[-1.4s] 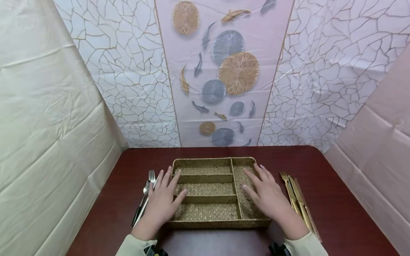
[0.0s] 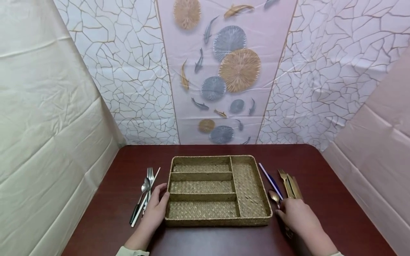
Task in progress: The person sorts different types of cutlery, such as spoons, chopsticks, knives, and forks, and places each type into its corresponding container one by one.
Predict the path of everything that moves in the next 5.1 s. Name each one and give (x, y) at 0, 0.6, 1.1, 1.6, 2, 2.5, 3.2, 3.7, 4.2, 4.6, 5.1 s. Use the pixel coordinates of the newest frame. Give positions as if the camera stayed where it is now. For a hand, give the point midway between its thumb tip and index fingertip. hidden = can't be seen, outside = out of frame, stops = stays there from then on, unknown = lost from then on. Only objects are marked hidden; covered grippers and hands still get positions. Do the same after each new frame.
iridescent ornate spoon: (281, 210) (280, 210) (280, 209) (281, 206) (287, 201) (256, 192) (215, 202) (199, 207) (198, 210) stops
right hand: (282, 210) (285, 204) (280, 206) (283, 204) (284, 197) (257, 193) (218, 203) (204, 206) stops

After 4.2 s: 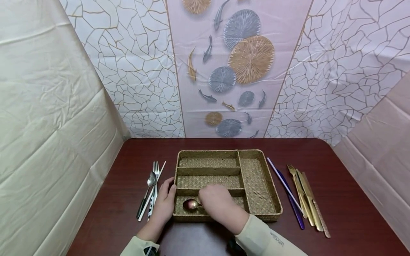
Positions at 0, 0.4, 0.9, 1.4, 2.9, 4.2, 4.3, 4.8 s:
lavender chopstick: (285, 185) (285, 185) (285, 185) (285, 185) (283, 182) (288, 174) (289, 170) (276, 158)
right hand: (213, 201) (212, 201) (211, 203) (230, 193) (285, 181) (291, 175) (292, 170) (277, 159)

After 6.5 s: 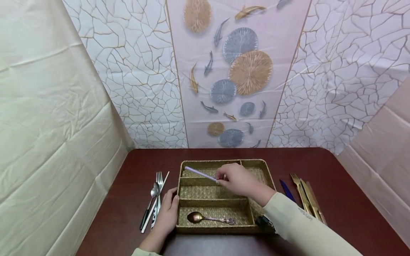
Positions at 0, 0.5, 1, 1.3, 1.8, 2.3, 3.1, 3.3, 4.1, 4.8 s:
lavender chopstick: (215, 180) (209, 189) (209, 192) (210, 193) (211, 193) (210, 195) stops
dark purple knife: (289, 194) (289, 194) (289, 194) (289, 194) (289, 194) (289, 194) (289, 194) (289, 194) (289, 194) (301, 216)
right hand: (221, 181) (219, 188) (220, 186) (219, 186) (219, 187) (217, 188) (231, 188) (239, 184) (287, 184) (301, 212)

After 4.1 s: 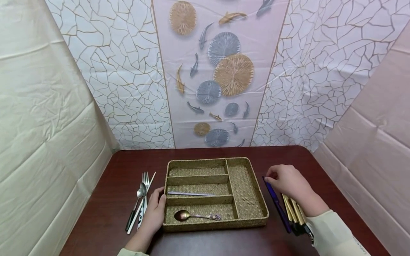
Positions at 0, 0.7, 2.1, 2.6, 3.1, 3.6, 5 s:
dark purple knife: (277, 203) (277, 202) (279, 196) (269, 186) (247, 185) (242, 186) (237, 194)
right hand: (268, 179) (282, 205) (285, 205) (275, 190) (254, 188) (248, 189) (241, 191)

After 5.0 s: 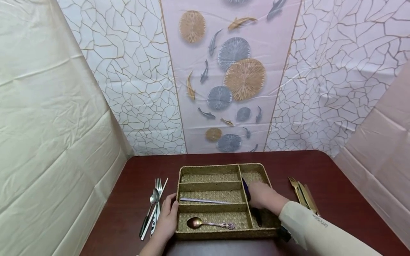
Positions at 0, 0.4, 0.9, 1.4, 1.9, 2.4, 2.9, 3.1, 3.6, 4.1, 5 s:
right hand: (254, 198) (254, 198) (254, 197) (254, 198) (253, 198) (257, 199) (272, 187) (281, 185) (300, 189) (305, 198) (306, 198)

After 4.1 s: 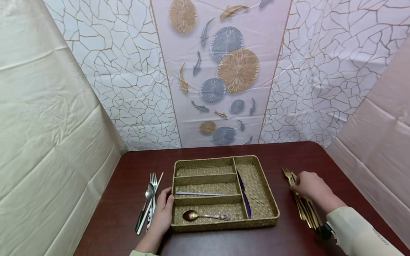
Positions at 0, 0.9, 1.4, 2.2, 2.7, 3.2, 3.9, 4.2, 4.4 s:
small gold fork: (294, 189) (292, 190) (290, 188) (284, 172) (268, 162) (244, 151) (212, 148) (208, 151) (207, 157)
right hand: (298, 189) (299, 189) (296, 188) (290, 176) (272, 163) (250, 155) (223, 151) (218, 156) (218, 158)

